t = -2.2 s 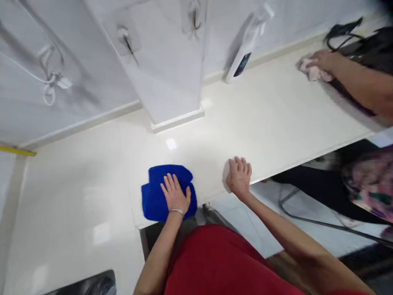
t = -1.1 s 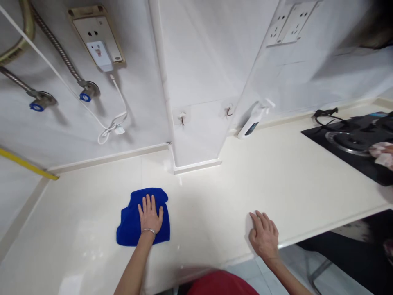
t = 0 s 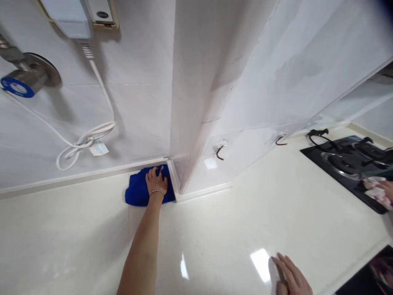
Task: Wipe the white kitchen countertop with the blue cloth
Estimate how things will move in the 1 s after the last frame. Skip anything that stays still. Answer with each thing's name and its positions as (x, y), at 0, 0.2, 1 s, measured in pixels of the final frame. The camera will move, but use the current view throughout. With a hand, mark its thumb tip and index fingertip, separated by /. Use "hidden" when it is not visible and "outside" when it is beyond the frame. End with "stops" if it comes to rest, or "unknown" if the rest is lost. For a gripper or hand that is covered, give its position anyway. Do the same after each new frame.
blue cloth: (150, 186) (149, 184) (167, 251)
left hand: (164, 177)/(162, 167) (164, 177)/(163, 168) (190, 243)/(182, 222)

